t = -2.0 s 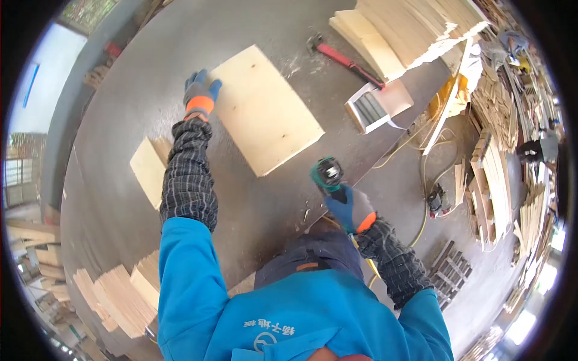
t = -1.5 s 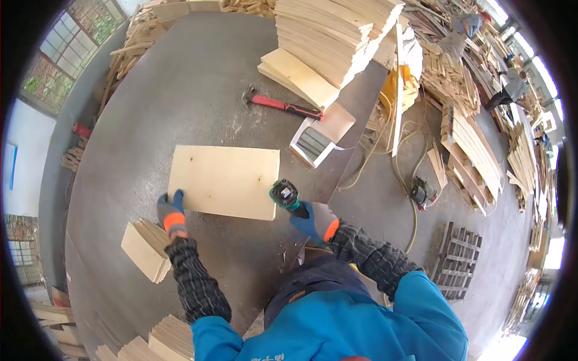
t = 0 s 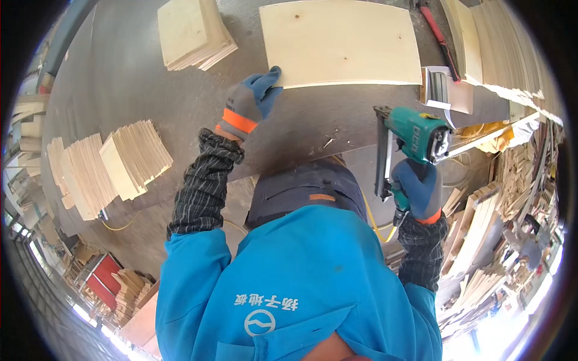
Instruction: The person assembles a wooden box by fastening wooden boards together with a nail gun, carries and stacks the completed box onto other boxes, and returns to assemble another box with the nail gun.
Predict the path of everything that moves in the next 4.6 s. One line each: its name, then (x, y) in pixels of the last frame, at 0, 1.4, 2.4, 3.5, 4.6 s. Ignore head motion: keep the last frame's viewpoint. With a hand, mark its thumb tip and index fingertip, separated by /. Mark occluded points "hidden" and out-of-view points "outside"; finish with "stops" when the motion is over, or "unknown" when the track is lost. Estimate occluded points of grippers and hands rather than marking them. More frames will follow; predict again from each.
wooden box: (341, 43) (312, 36) (321, 38) (340, 39) (336, 39)
teal nail gun: (411, 140) (302, 93) (395, 131) (388, 96) (404, 99)
left hand: (278, 90)/(277, 73) (274, 90)/(276, 72) (310, 93)/(307, 59) (335, 79)/(341, 56) (335, 79)/(341, 57)
right hand: (400, 167)/(396, 171) (293, 119)/(302, 116) (381, 153)/(380, 157) (381, 119)/(379, 123) (393, 121)/(390, 118)

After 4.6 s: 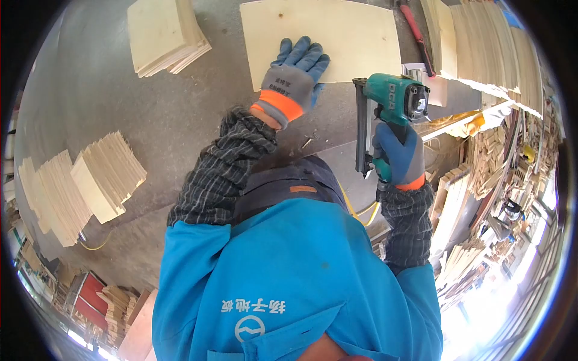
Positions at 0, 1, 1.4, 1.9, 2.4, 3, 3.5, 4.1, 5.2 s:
wooden box: (322, 41) (326, 40) (326, 40) (327, 39) (329, 39) (331, 39) (332, 39) (327, 29) hidden
teal nail gun: (391, 104) (402, 104) (399, 101) (413, 101) (431, 106) (427, 102) (426, 102) (439, 114) (350, 84)
left hand: (318, 81)/(325, 59) (320, 80)/(326, 59) (320, 79)/(326, 59) (320, 80)/(327, 59) (320, 80)/(328, 58) (320, 79)/(328, 58) (320, 79)/(329, 59) (327, 72)/(330, 47) unknown
right hand: (381, 126)/(376, 121) (395, 123)/(387, 117) (393, 119)/(386, 115) (404, 118)/(400, 113) (423, 121)/(417, 119) (421, 116)/(415, 114) (420, 116)/(415, 116) (432, 130)/(425, 130) (342, 107)/(340, 104)

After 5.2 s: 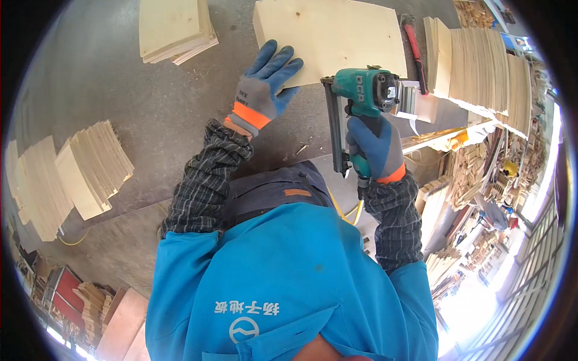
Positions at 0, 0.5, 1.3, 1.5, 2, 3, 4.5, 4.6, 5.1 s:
wooden box: hidden (326, 39) (322, 36) (322, 37) (325, 39) (329, 51) (335, 49) stops
teal nail gun: (361, 99) (366, 102) (338, 99) (338, 100) (379, 110) (384, 79) (404, 122) stops
right hand: (352, 120)/(348, 116) (355, 125)/(351, 123) (328, 124)/(327, 120) (330, 123)/(328, 119) (366, 133)/(362, 130) (373, 95)/(373, 92) (396, 141)/(391, 133) stops

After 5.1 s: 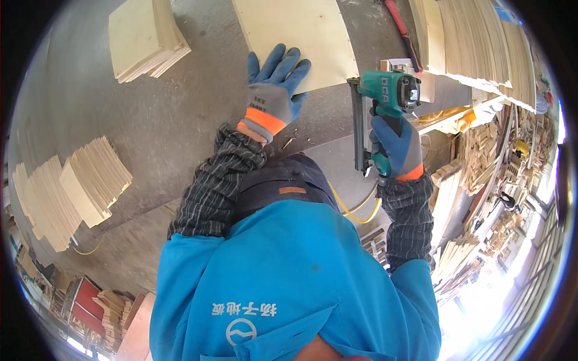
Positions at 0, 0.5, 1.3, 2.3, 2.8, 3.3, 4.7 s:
wooden box: (298, 38) (295, 37) (292, 41) (288, 41) (286, 41) (286, 40) (299, 21)
teal nail gun: (385, 99) (368, 102) (369, 110) (340, 107) (335, 112) (323, 110) (354, 112)
left hand: (303, 89)/(308, 65) (302, 90)/(307, 64) (281, 99)/(284, 73) unknown
right hand: (375, 120)/(373, 116) (359, 125)/(355, 117) (354, 135)/(352, 129) (329, 133)/(329, 126) (324, 141)/(323, 133) (311, 140)/(313, 128) (356, 131)/(371, 113)

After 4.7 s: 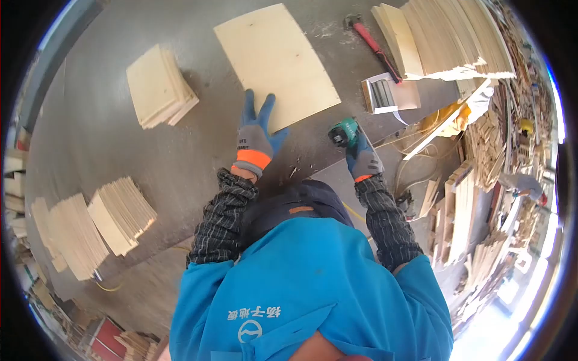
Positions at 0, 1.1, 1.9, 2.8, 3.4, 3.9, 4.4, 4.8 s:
wooden box: (277, 65) (286, 114) (323, 203) outside outside outside outside outside
left hand: (285, 128)/(271, 97) (245, 134)/(246, 133) (284, 210)/(296, 205) (348, 331)/(348, 326) (348, 334)/(346, 329) outside outside outside
right hand: (349, 149)/(359, 131) (327, 149)/(328, 146) (320, 287)/(358, 256) outside outside outside outside outside

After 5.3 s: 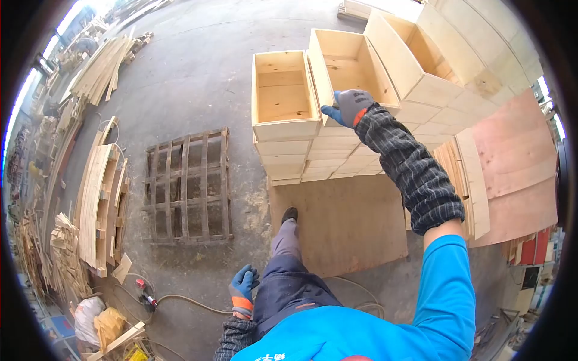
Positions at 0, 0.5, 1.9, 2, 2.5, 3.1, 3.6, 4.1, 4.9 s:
right hand: (324, 109)/(340, 103) (326, 106)/(339, 86) (278, 341)/(276, 327) (257, 341)/(254, 329) (192, 360)/(189, 352) outside outside outside outside

